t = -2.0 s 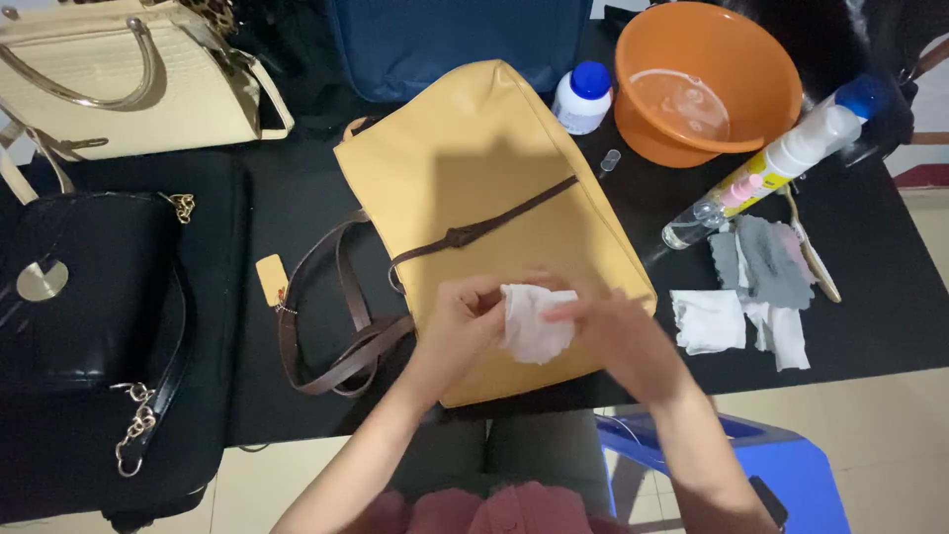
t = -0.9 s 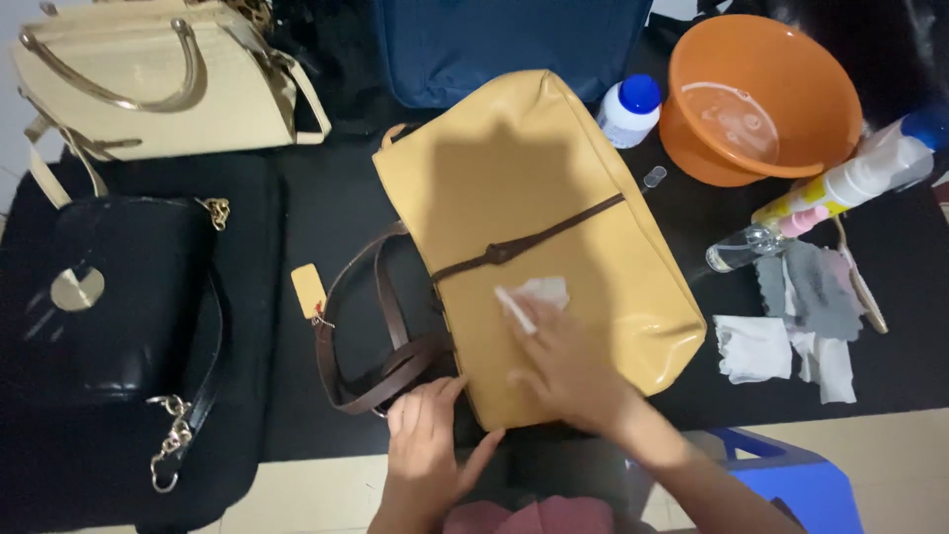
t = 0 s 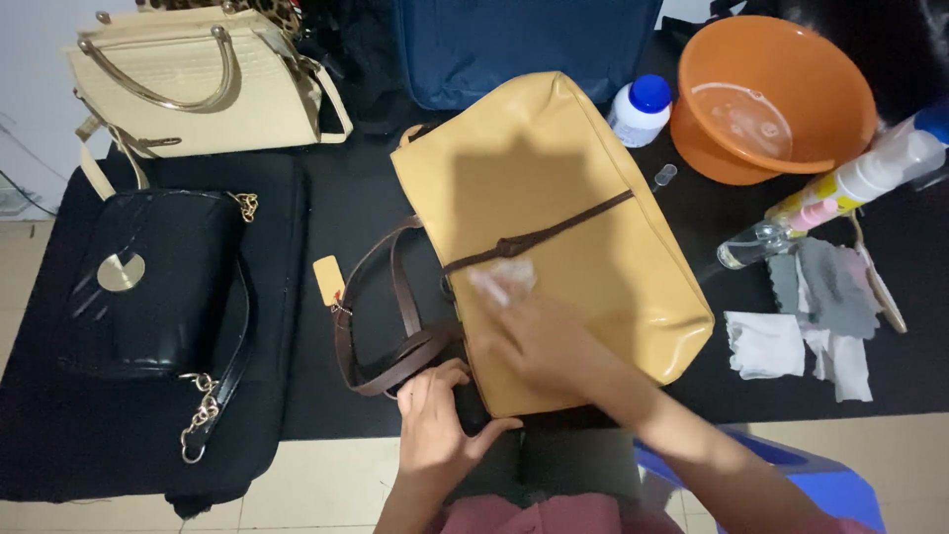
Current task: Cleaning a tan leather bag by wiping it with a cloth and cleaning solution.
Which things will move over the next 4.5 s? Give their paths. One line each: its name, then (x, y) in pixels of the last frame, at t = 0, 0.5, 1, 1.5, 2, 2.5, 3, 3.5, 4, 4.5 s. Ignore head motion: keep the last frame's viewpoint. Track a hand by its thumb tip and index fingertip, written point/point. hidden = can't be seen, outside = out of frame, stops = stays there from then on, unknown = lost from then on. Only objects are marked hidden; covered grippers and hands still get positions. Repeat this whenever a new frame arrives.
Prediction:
small white wiping cloth: (503, 283) (553, 294) (570, 316) (522, 373) (499, 341) (549, 331) (589, 354) (602, 370) (576, 397) (531, 360)
left hand: (518, 424)/(464, 380) (513, 420)/(464, 381) (514, 418)/(466, 376) (509, 416)/(465, 379) (479, 417)/(470, 367) (499, 416)/(480, 351) (524, 420)/(475, 336) (523, 417)/(475, 333) (527, 419)/(477, 334) (511, 416)/(473, 333)
right hand: (485, 336)/(472, 277) (527, 359)/(518, 297) (562, 360)/(534, 327) (508, 470)/(495, 387) (466, 420)/(467, 346) (486, 384)/(512, 324) (525, 431)/(550, 354) (566, 444)/(564, 380) (577, 454)/(551, 409) (483, 444)/(495, 364)

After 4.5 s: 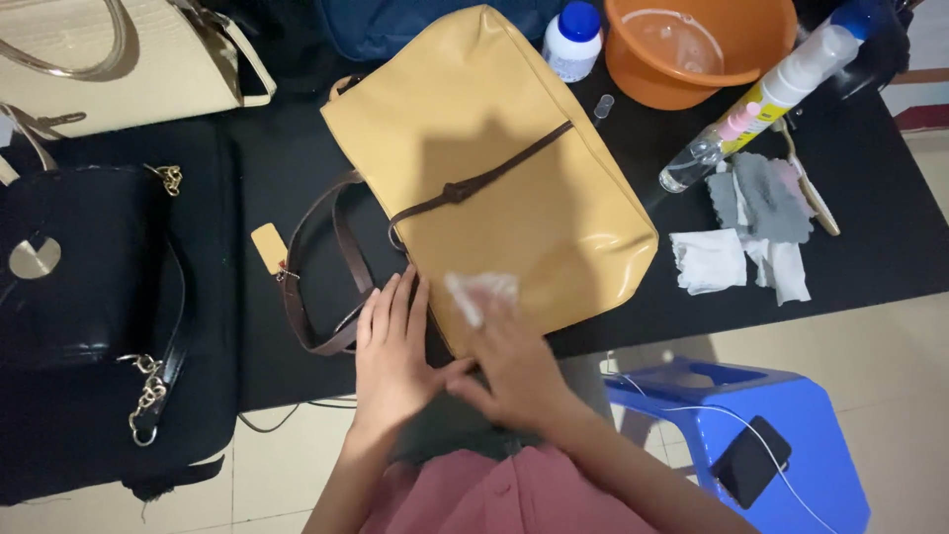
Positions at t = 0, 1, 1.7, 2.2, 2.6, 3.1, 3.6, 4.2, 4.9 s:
small white wiping cloth: (482, 295) (478, 229) (426, 252) (421, 240) (453, 206) (475, 223) (457, 232) (493, 210) (484, 209)
left hand: (472, 357)/(423, 278) (482, 358)/(407, 272) (471, 355)/(433, 325) (483, 358)/(407, 276) stops
right hand: (442, 381)/(447, 303) (448, 294)/(446, 229) (398, 330)/(397, 263) (404, 293)/(392, 247) (443, 238)/(424, 215) (396, 253)/(449, 207) (417, 288)/(419, 227) (405, 240)/(469, 196) (413, 271)/(454, 214)

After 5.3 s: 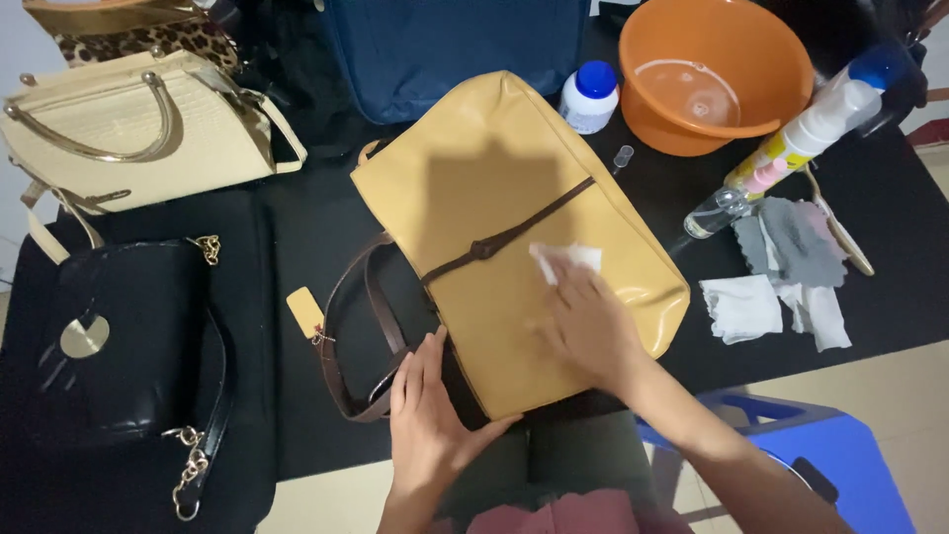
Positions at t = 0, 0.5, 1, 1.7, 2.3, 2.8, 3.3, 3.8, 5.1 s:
small white wiping cloth: (565, 263) (551, 270) (513, 293) (479, 320) (471, 305) (454, 286) (456, 295) (534, 298) (581, 378)
right hand: (534, 321)/(540, 272) (510, 333)/(521, 271) (492, 352)/(482, 298) (479, 388)/(454, 334) (462, 352)/(439, 311) (424, 344)/(421, 295) (430, 351)/(424, 300) (495, 367)/(500, 298) (560, 434)/(553, 380)

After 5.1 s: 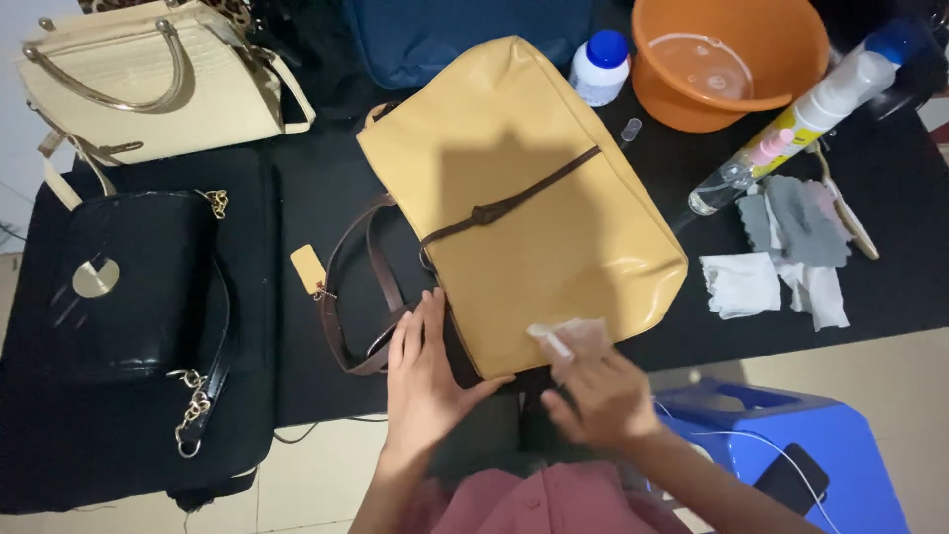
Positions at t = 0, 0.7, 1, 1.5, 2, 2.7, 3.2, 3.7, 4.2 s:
small white wiping cloth: (569, 340) (533, 303) (502, 352) (649, 277) (660, 251) (553, 259) (571, 203) (602, 178) (601, 176)
right hand: (546, 391)/(542, 341) (496, 363)/(499, 303) (494, 426)/(475, 367) (542, 301)/(623, 259) (551, 257)/(635, 230) (495, 310)/(518, 247) (490, 227)/(545, 195) (520, 186)/(583, 158) (518, 198)/(583, 154)

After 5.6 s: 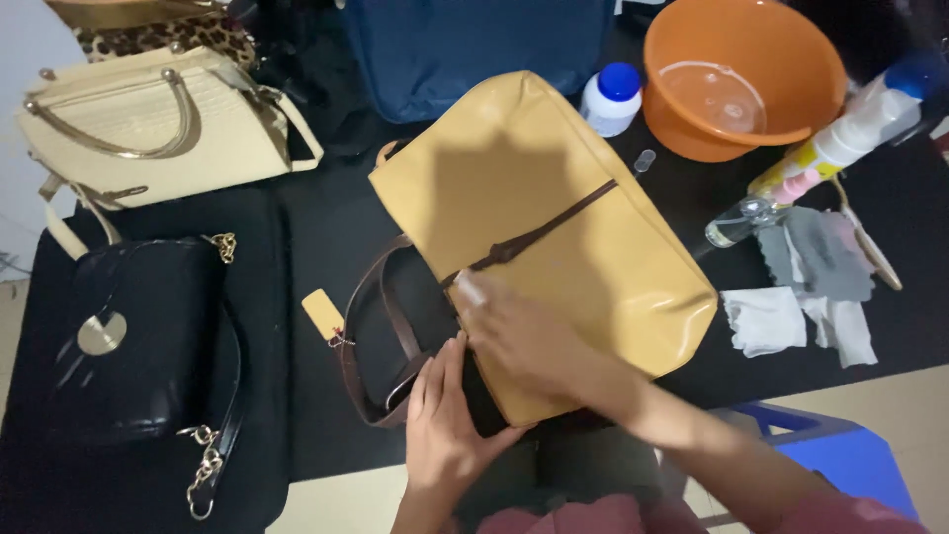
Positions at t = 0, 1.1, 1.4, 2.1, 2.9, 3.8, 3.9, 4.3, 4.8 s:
small white wiping cloth: (474, 289) (564, 296) (508, 290) (691, 295) (762, 130) (683, 81) (678, 78) (732, 9) (719, 17)
left hand: (529, 420)/(456, 342) (532, 424)/(460, 341) (527, 423)/(462, 343) (524, 418)/(460, 336) (528, 418)/(458, 337) (524, 412)/(454, 343) (527, 413)/(452, 342) (440, 377)/(452, 342) (483, 393)/(457, 344)
right hand: (486, 350)/(460, 315) (549, 356)/(541, 297) (475, 362)/(488, 294) (620, 348)/(676, 280) (803, 161)/(776, 223) (675, 94)/(671, 95) (659, 84)/(698, 66) outside/(743, 1) outside/(718, 8)

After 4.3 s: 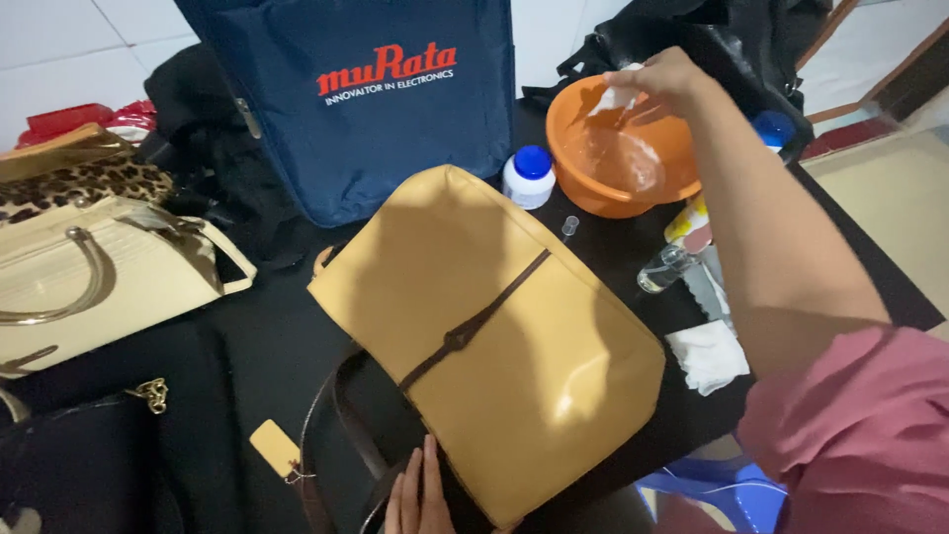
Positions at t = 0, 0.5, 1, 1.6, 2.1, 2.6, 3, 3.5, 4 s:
small white wiping cloth: (618, 92) (609, 100) hidden hidden hidden hidden (574, 349) (559, 377) (540, 378)
left hand: (424, 487)/(430, 443) (471, 490)/(435, 445) (504, 519)/(441, 448) (442, 487)/(441, 448) (517, 512)/(439, 443) (519, 514)/(430, 438) (532, 432)/(505, 396) (552, 370)/(534, 371) (548, 385)/(523, 355)
right hand: (604, 82)/(625, 85) (610, 80)/(606, 92) (635, 30)/(648, 91) (649, 47)/(656, 63) (575, 109)/(603, 131) (608, 116)/(620, 130) (562, 352)/(586, 349) (593, 333)/(580, 331) (579, 337)/(558, 341)

